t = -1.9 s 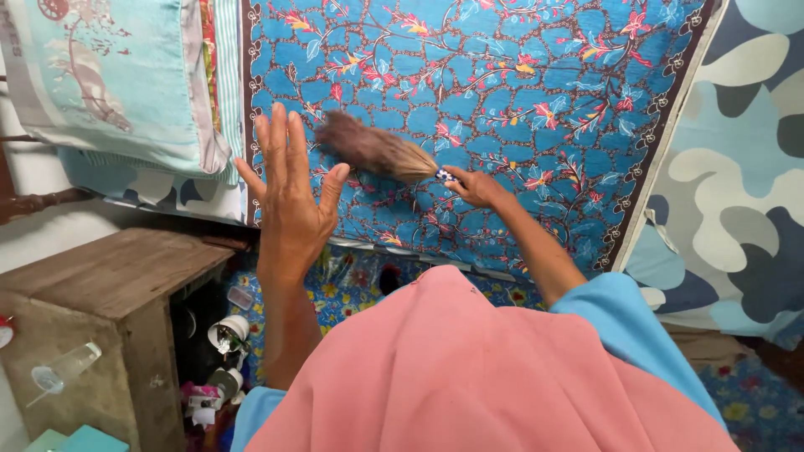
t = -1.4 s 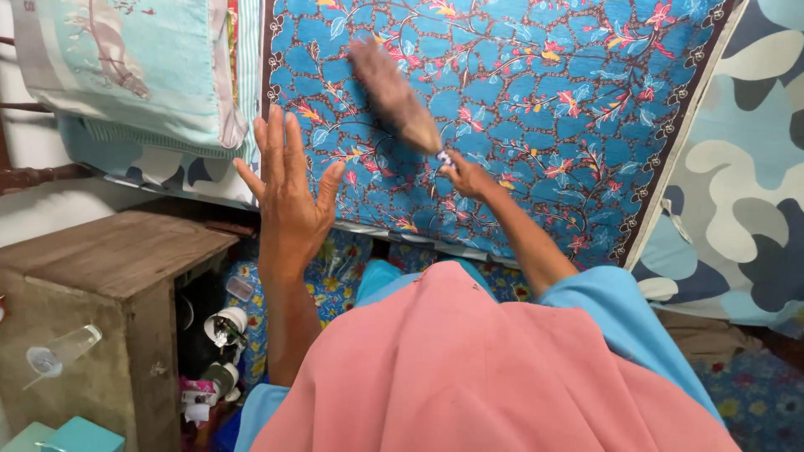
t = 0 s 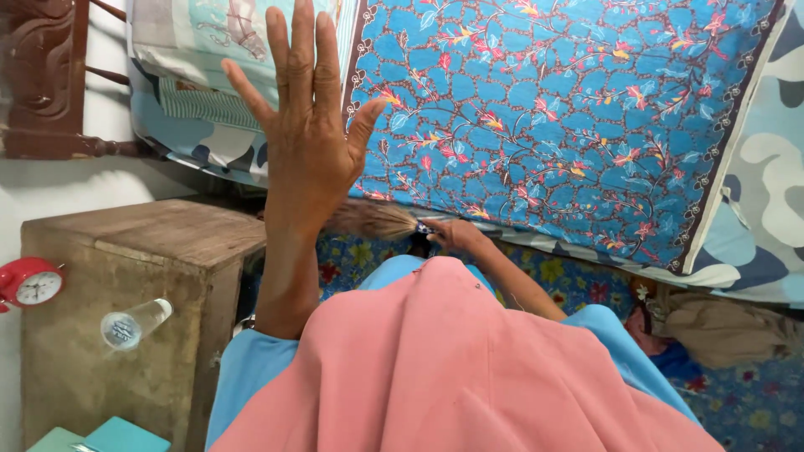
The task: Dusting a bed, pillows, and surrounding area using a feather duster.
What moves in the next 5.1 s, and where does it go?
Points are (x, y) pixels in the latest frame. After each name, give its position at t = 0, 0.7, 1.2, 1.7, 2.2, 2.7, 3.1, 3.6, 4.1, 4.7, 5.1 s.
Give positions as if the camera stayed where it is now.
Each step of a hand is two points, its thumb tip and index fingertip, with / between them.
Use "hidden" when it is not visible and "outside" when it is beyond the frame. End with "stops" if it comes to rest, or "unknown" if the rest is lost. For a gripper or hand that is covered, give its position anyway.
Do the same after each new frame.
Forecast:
brown feather duster: (374, 220) (476, 215) (546, 237) (699, 302) (663, 256) (675, 248) outside outside (781, 221) (764, 249) outside
left hand: (383, 106)/(326, 20) (579, 204)/(565, 139) (694, 258)/(707, 196) (795, 264)/outside outside outside outside outside outside outside outside
right hand: (428, 238)/(421, 218) (511, 271)/(515, 249) (562, 295)/(568, 276) (652, 316)/(647, 312) (647, 311)/(652, 302) (667, 306)/(673, 296) (769, 337)/(778, 338) (787, 319)/(792, 310) (774, 283)/(783, 270) (768, 315)/(775, 301) outside

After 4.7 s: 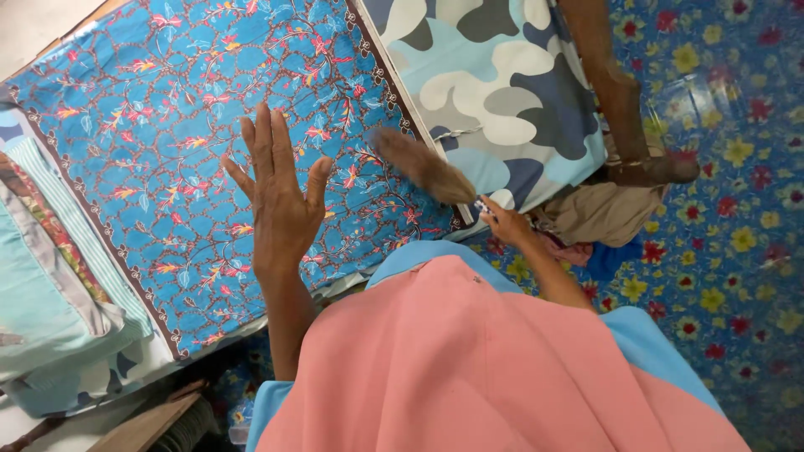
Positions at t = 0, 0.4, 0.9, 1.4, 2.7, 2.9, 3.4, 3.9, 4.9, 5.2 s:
brown feather duster: (432, 171) (570, 140) (459, 179) (385, 230) (427, 202) (363, 266) (334, 228) (264, 273) (218, 283) (192, 287)
left hand: (330, 159)/(275, 112) (320, 179)/(267, 135) (287, 236)/(234, 202) (250, 292)/(196, 270) (238, 387)/(192, 377) (224, 407)/(177, 399) outside outside (41, 451)/outside outside
right hand: (484, 213)/(486, 193) (546, 193)/(561, 184) (488, 228)/(494, 216) (433, 258)/(435, 239) (449, 253)/(457, 235) (409, 290)/(408, 269) (367, 267)/(369, 247) (321, 304)/(315, 286) (277, 295)/(268, 278) (255, 294)/(247, 278)

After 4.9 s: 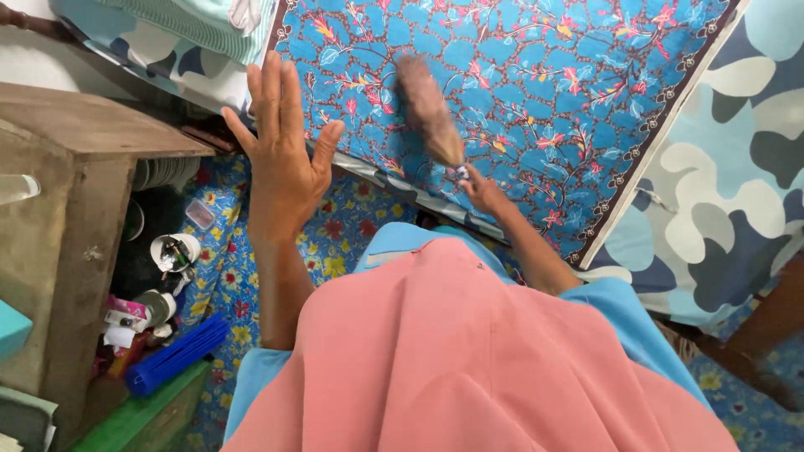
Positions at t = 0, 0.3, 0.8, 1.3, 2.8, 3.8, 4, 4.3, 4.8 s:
brown feather duster: (432, 117) (419, 97) (359, 169) (323, 87) (396, 193) (547, 179) (629, 211) (517, 123) (635, 108)
left hand: (343, 124)/(289, 62) (312, 116)/(255, 64) (274, 83)/(217, 29) (195, 50)/outside (396, 116)/(371, 50) (535, 141)/(535, 73) (539, 124)/(539, 56) (560, 97)/(569, 22) (550, 51)/outside
right hand: (459, 182)/(464, 161) (454, 163)/(458, 143) (415, 191)/(411, 172) (379, 136)/(375, 117) (437, 230)/(438, 211) (533, 238)/(545, 231) (577, 236)/(589, 238) (525, 193)/(538, 178) (584, 158)/(601, 156)

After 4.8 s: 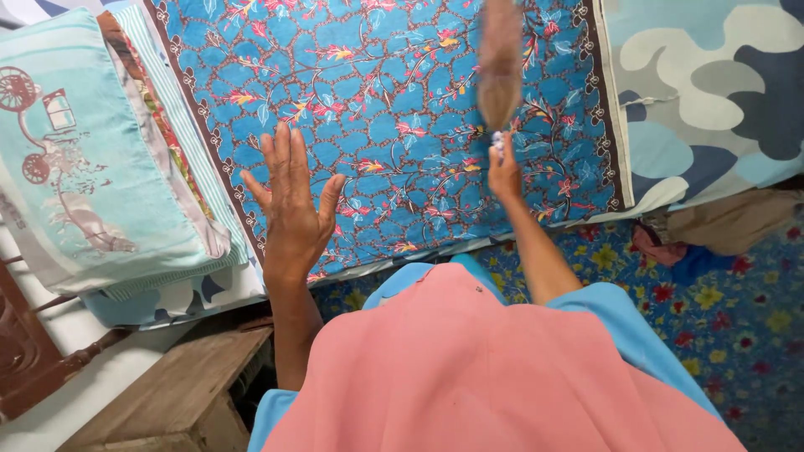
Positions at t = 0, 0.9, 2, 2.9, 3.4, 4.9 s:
brown feather duster: (500, 73) (492, 139) (731, 179) (503, 165) (485, 177) (408, 143)
left hand: (342, 179)/(295, 133) (439, 169)/(400, 112) (560, 175)/(541, 108) (395, 274)/(345, 244) (350, 312)/(301, 290) (355, 261)/(303, 249)
right hand: (495, 146)/(509, 129) (524, 205)/(533, 184) (674, 247)/(697, 238) (545, 214)/(550, 196) (511, 232)/(517, 211) (476, 155)/(467, 133)

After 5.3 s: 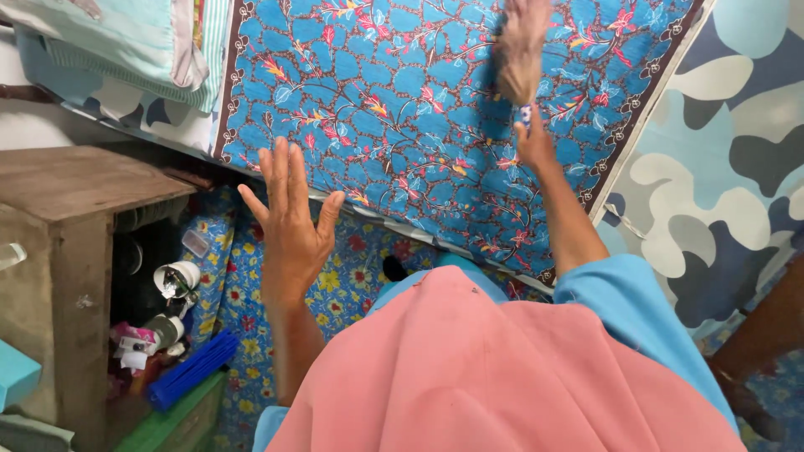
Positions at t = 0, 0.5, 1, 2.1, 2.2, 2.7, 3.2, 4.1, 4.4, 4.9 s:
brown feather duster: (521, 56) (480, 68) (356, 145) (271, 156) (307, 85) (275, 155) (274, 7) (259, 208) (336, 120) (340, 152)
left hand: (342, 193)/(294, 147) (268, 213)/(211, 174) (185, 212)/(107, 171) (71, 228)/outside (68, 221)/outside (99, 186)/(34, 150) (100, 160)/(41, 125) (80, 179)/(21, 138) (70, 202)/(16, 159) (174, 211)/(133, 157)
right hand: (518, 123)/(535, 100) (472, 138)/(485, 119) (404, 210)/(402, 184) (332, 198)/(331, 177) (352, 154)/(360, 132) (338, 160)/(330, 143) (318, 65)/(319, 38) (315, 221)/(306, 198) (343, 186)/(355, 163) (356, 227)/(365, 205)

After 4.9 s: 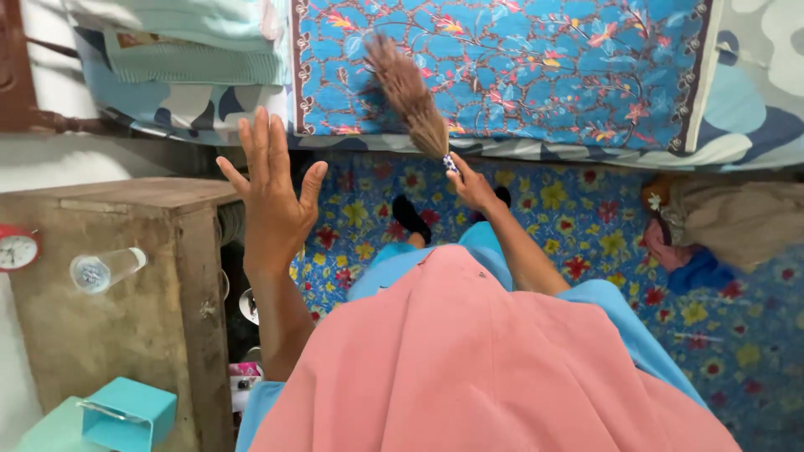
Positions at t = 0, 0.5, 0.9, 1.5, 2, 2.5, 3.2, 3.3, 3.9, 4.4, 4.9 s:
brown feather duster: (413, 102) (658, 150) (594, 134) (550, 109) (702, 37) outside outside outside outside outside (787, 175)
left hand: (323, 166)/(275, 118) (523, 138)/(504, 73) (620, 129)/(623, 57) (675, 82)/(684, 4) (747, 47)/outside (785, 38)/outside outside outside outside outside (793, 53)/outside
right hand: (447, 175)/(449, 151) (615, 191)/(630, 192) (598, 201)/(607, 186) (582, 163)/(586, 143) (667, 125)/(684, 107) (777, 144)/(795, 149) outside outside outside outside (720, 218)/(732, 220)

